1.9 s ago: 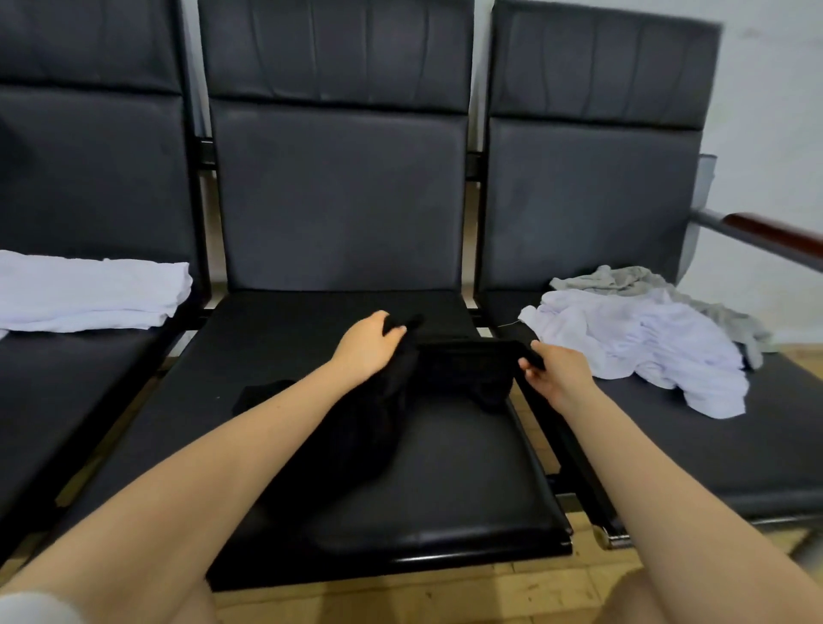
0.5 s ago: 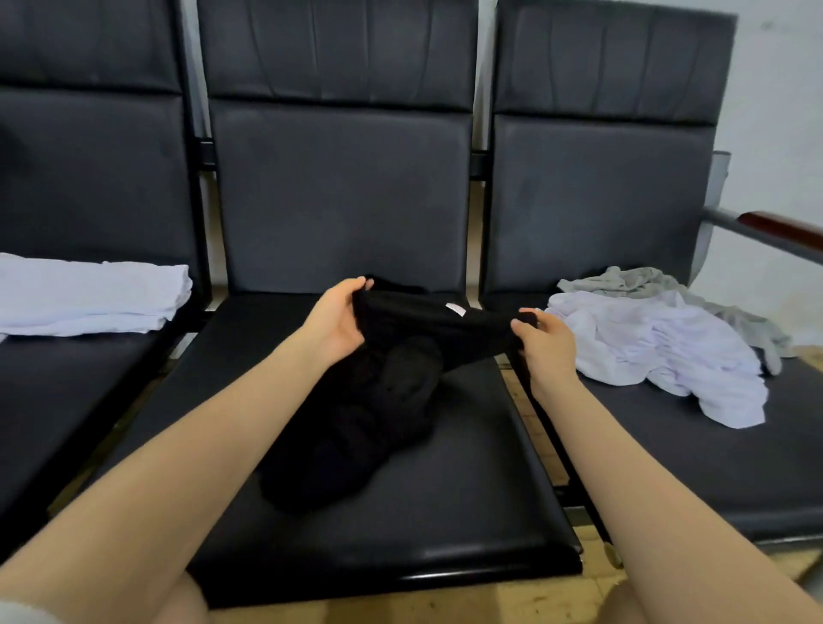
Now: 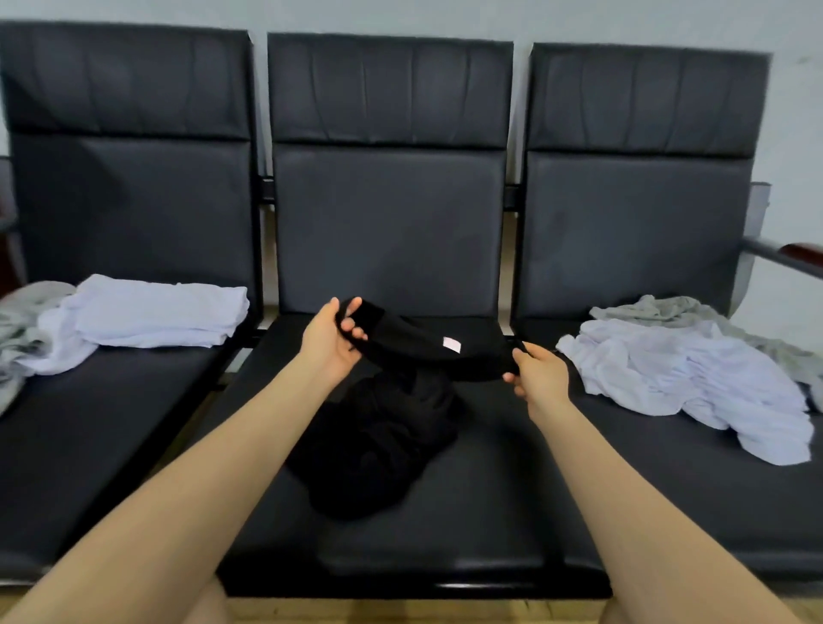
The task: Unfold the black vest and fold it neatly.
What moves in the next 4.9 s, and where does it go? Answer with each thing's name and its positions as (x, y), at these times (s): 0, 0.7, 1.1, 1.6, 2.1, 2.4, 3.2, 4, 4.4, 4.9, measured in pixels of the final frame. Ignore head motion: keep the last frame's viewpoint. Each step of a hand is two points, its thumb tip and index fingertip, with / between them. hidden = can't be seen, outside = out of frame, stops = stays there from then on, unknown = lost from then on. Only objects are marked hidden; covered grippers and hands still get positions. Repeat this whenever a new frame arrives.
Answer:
black vest: (392, 405) (397, 153) outside outside (394, 359) (396, 372) (399, 456) (400, 478) (396, 473) (392, 471)
left hand: (340, 300)/(360, 304) outside outside outside (311, 174)/(307, 187) (327, 233)/(320, 238) (306, 342)/(299, 361) (270, 354)/(282, 351) (250, 353)/(242, 359) (276, 396)/(244, 397)
right hand: (516, 353)/(513, 343) outside outside outside (493, 205)/(490, 196) (465, 250)/(460, 246) (475, 346)/(477, 357) (468, 373)/(472, 368) (502, 372)/(503, 361) (517, 402)/(536, 387)

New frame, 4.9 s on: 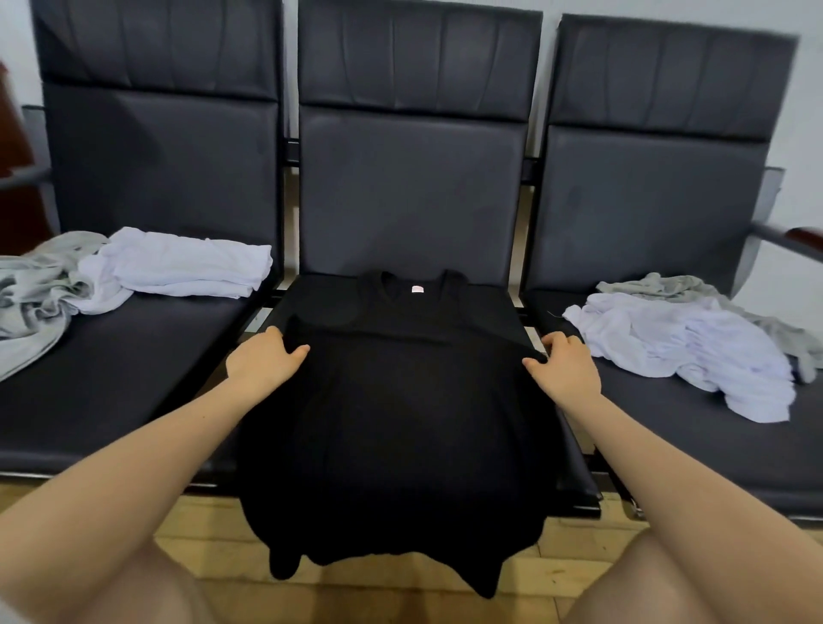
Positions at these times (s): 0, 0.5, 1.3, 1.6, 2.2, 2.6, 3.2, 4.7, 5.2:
black vest: (401, 425) (406, 412) (423, 417) (424, 418) (416, 425) (416, 425) (417, 388) (419, 449) (413, 385)
left hand: (304, 342)/(275, 342) (305, 401)/(271, 419) (258, 390)/(243, 417) (292, 384)/(283, 386) (341, 348)/(345, 348) (367, 280)/(362, 281) (368, 258)/(363, 263) (378, 332)/(366, 337) (361, 259)/(348, 256)
right hand: (526, 358)/(544, 346) (518, 429)/(554, 436) (562, 417)/(570, 428) (553, 405)/(569, 421) (519, 357)/(518, 352) (474, 288)/(477, 297) (451, 257)/(450, 264) (462, 339)/(473, 343) (457, 275)/(473, 272)

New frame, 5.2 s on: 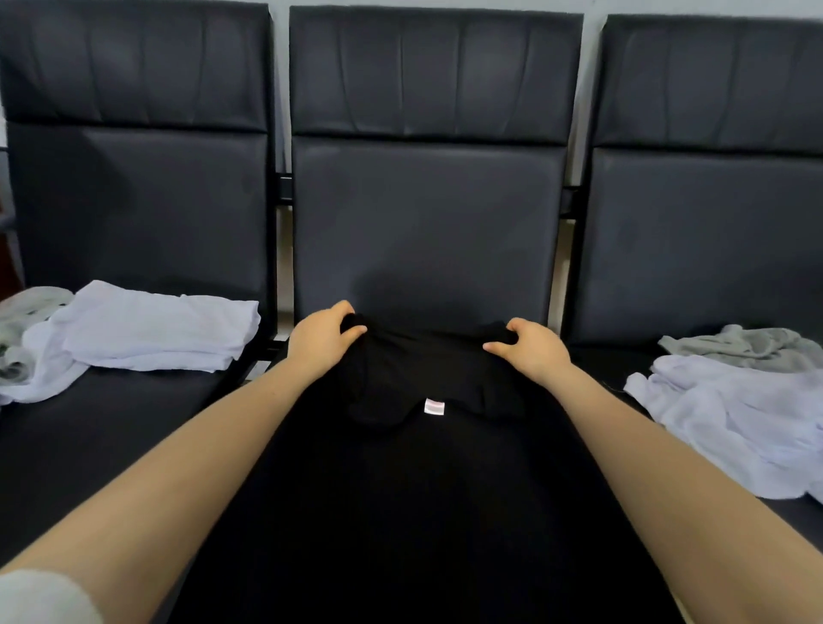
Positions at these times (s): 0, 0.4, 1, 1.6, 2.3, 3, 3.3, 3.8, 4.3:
black vest: (431, 482) (420, 478) (411, 533) (411, 533) (408, 535) (415, 503) (413, 521) (425, 614) (414, 483)
left hand: (363, 323)/(347, 318) (363, 337)/(336, 323) (397, 473)/(401, 478) outside (411, 483)/(396, 501) (350, 501)/(314, 514) (299, 497)/(307, 515) (297, 600)/(235, 605) (284, 399)/(279, 392)
right hand: (485, 341)/(505, 334) (472, 335)/(495, 336) (499, 425)/(489, 432) outside (501, 482)/(490, 489) (561, 467)/(532, 462) (561, 487)/(539, 497) (578, 563)/(560, 565) (577, 416)/(568, 411)

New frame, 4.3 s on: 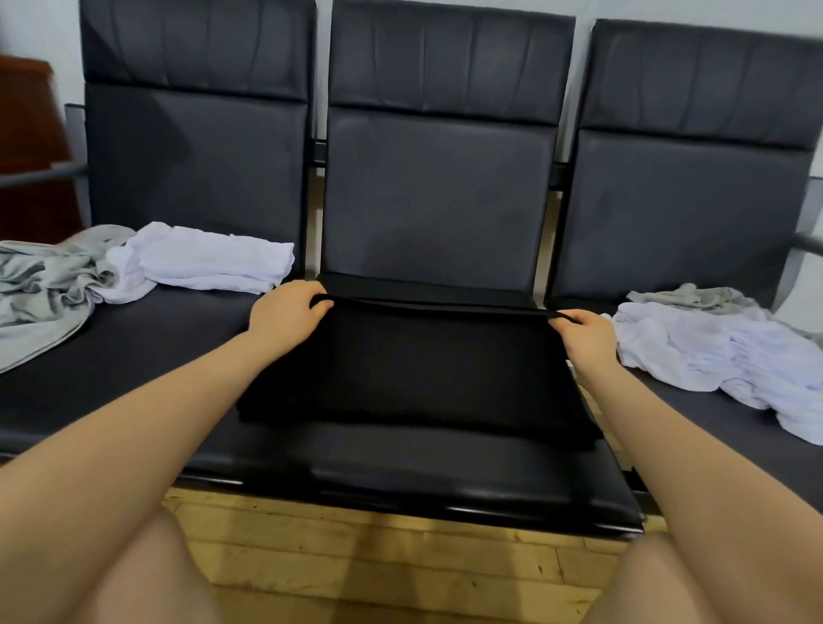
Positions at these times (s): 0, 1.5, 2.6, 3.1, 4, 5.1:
black vest: (424, 364) (434, 359) (389, 348) (407, 357) (426, 351) (369, 359)
left hand: (329, 295)/(322, 294) (418, 352)/(406, 335) (348, 300)/(351, 307) (392, 333)/(384, 345) (388, 320)/(397, 330) (351, 332)/(333, 343)
right hand: (550, 320)/(544, 318) (530, 332)/(547, 350) (418, 303)/(413, 313) (453, 330)/(470, 357) (480, 301)/(480, 303) (391, 343)/(422, 364)

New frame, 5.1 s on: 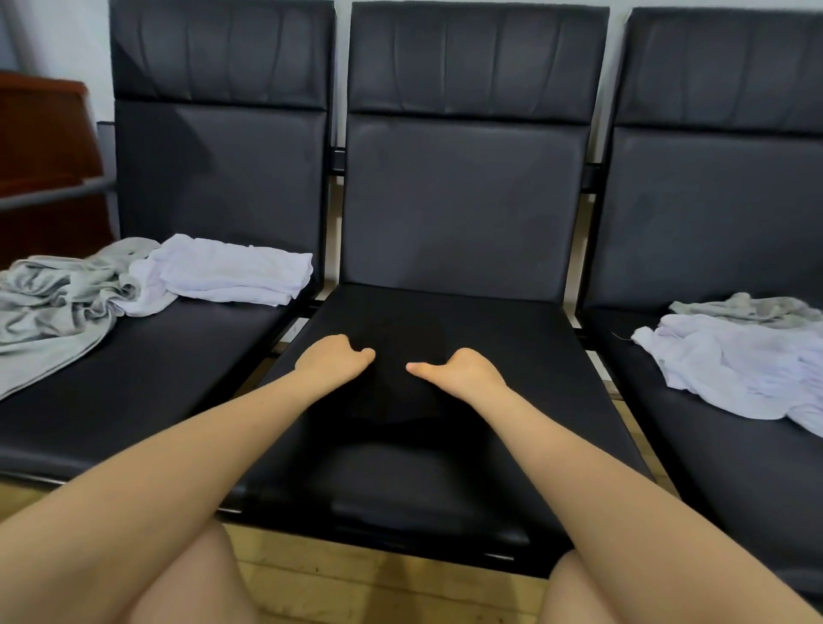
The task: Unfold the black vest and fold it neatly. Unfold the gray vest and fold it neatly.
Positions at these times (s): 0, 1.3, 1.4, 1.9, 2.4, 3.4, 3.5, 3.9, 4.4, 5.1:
black vest: (386, 377) (373, 342) (350, 318) (242, 241) (242, 260) stops
gray vest: (54, 315) (54, 315) (54, 315) (54, 315) (54, 315) outside outside outside outside (438, 342)
left hand: (367, 348)/(348, 359) (337, 294)/(337, 289) (310, 289)/(306, 284) (197, 230)/(193, 233) (189, 261)/(178, 272) outside outside outside (101, 292)/(102, 313) (393, 277)/(404, 296)
right hand: (409, 361)/(442, 383) (404, 357)/(405, 355) (394, 322)/(399, 320) (285, 227)/(292, 223) (296, 269)/(314, 275) (64, 332)/(72, 339) (55, 336)/(66, 349) (113, 248)/(95, 244) (156, 376)/(200, 370) (514, 291)/(498, 313)

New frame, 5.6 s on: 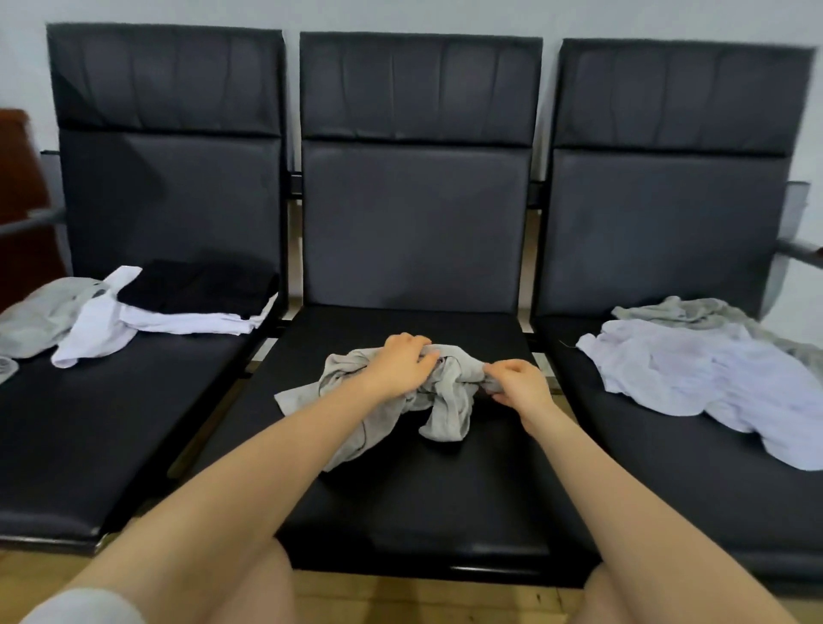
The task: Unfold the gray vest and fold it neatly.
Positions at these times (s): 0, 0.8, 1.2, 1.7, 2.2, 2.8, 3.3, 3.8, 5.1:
gray vest: (392, 392) (389, 378) (403, 377) (405, 419) (414, 417) (400, 415) (415, 417) (407, 406) (397, 396)
left hand: (434, 350)/(428, 352) (352, 301)/(368, 311) (368, 298)/(372, 323) (401, 375)/(387, 392) (430, 362)/(415, 375) (401, 371)/(393, 370) (425, 369)/(414, 385) (400, 317)/(398, 329) (375, 299)/(386, 306)
right hand: (485, 366)/(488, 369) (464, 344)/(466, 363) (488, 335)/(483, 350) (510, 391)/(501, 400) (507, 400)/(513, 410) (497, 388)/(500, 399) (517, 391)/(520, 410) (507, 382)/(503, 378) (483, 341)/(478, 340)

